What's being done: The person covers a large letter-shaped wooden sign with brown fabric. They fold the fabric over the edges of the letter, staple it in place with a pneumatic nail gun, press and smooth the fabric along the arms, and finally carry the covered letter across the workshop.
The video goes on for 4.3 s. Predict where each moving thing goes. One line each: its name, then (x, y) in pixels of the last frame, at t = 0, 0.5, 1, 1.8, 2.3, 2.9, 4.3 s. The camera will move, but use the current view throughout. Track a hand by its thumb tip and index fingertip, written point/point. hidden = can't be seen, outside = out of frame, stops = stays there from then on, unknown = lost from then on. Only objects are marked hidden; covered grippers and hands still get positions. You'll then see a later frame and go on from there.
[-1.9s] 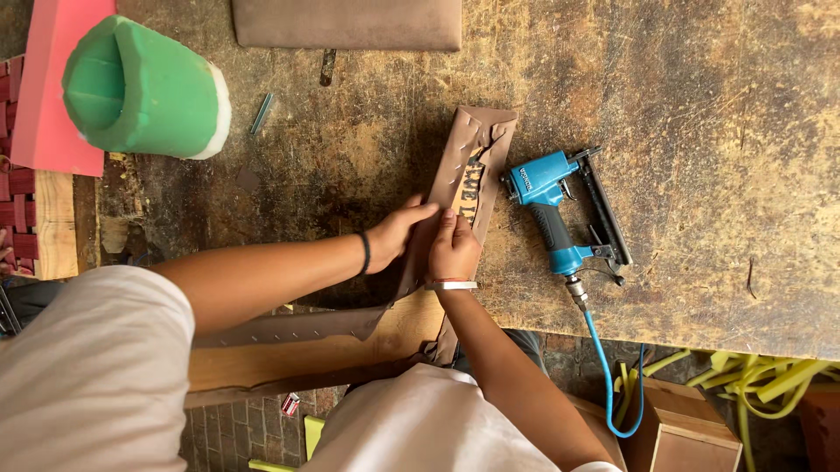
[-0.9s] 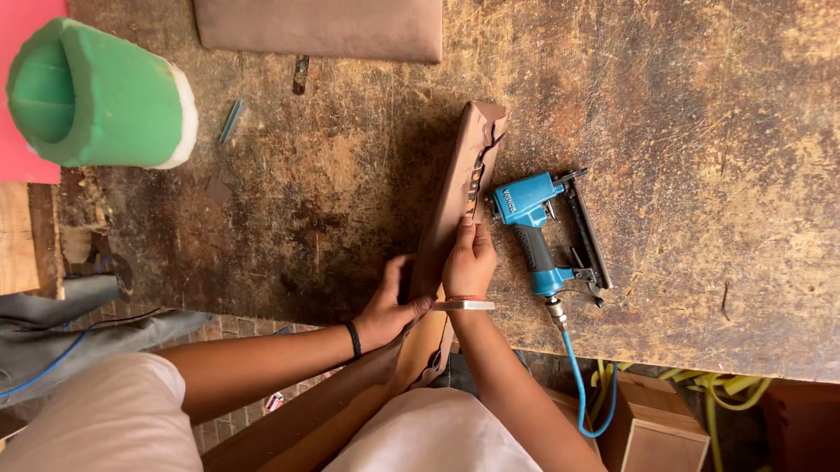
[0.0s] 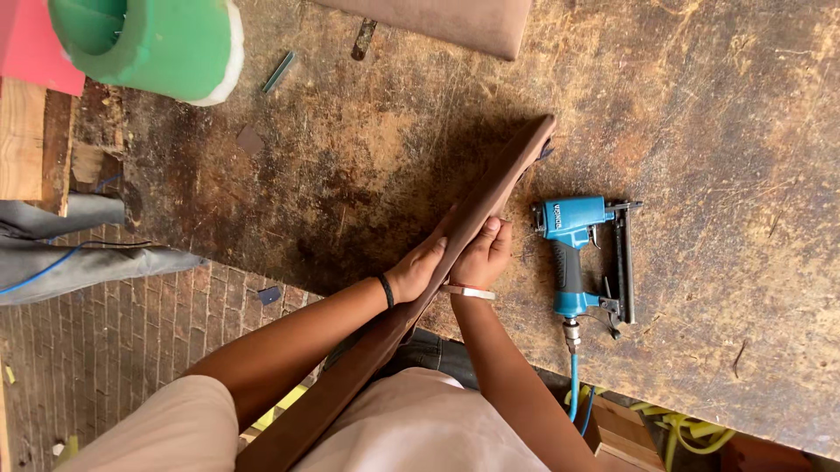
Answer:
L-shaped wooden letter covered in brown fabric: (396, 323) (409, 313) (400, 327) (386, 339) (388, 341) (379, 343) (390, 331)
blue pneumatic nail gun: (581, 252) (581, 252) (581, 252) (530, 274) (521, 282) (466, 338) (503, 368)
left hand: (446, 238)/(454, 207) (496, 213)/(497, 164) (464, 262)/(471, 203) (469, 276)/(479, 211) (469, 276)/(479, 210) (429, 320)/(449, 238) (423, 314)/(440, 227)
right hand: (493, 221)/(478, 227) (497, 225)/(483, 230) (490, 232)/(486, 241) (519, 294)/(552, 320) (512, 297)/(540, 313) (460, 343)/(485, 351) (496, 343)/(516, 361)

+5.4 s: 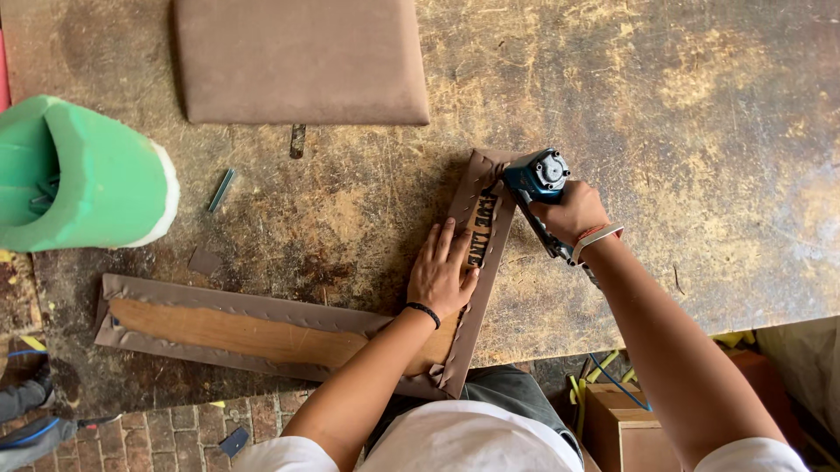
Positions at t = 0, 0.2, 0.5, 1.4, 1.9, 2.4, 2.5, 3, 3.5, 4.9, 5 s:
L-shaped wooden letter covered in brown fabric: (423, 354) (426, 352) (426, 349) (406, 306) (399, 253) (407, 227) (408, 226) (409, 229) (397, 216) (394, 226) (396, 224)
blue pneumatic nail gun: (538, 184) (533, 187) (559, 189) (593, 215) stops
brown upholstered panel: (302, 55) (302, 55) (302, 55) (302, 55) (302, 55) (302, 55) (302, 55) (302, 55) (302, 55) (227, 2) (209, 3)
left hand: (474, 269)/(464, 231) (475, 266)/(466, 227) (474, 264)/(467, 227) (349, 325)/(331, 281) (334, 278)/(334, 253) (357, 278)/(358, 246) (357, 278)/(354, 240) (356, 295)/(334, 216) (358, 282)/(331, 210) (360, 290)/(322, 217) (361, 287)/(325, 215)
right hand: (536, 207)/(552, 211) (535, 212)/(549, 213) (552, 212)/(563, 209) (469, 274)/(481, 262) (509, 238)/(511, 223) (519, 332)/(537, 289) (476, 313)/(500, 265) (411, 289)/(442, 208) (413, 265)/(433, 200) (364, 60)/(363, 65) (352, 58)/(356, 63)

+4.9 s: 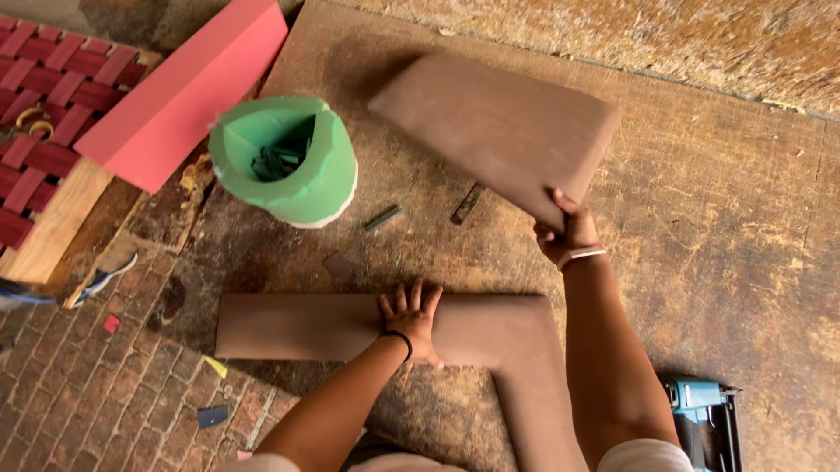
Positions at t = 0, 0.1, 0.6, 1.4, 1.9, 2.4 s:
L-shaped wooden letter covered in brown fabric: (496, 330) (498, 329) (485, 353) outside outside outside
brown upholstered panel: (505, 131) (500, 129) (593, 331) (278, 344) outside outside
left hand: (438, 370)/(435, 286) (439, 367)/(438, 286) (442, 367)/(434, 322) outside outside outside
right hand: (553, 193)/(544, 192) (546, 188)/(543, 190) (609, 447)/(613, 422) (448, 415)/(436, 354) (128, 453)/(138, 432) outside/(10, 421)

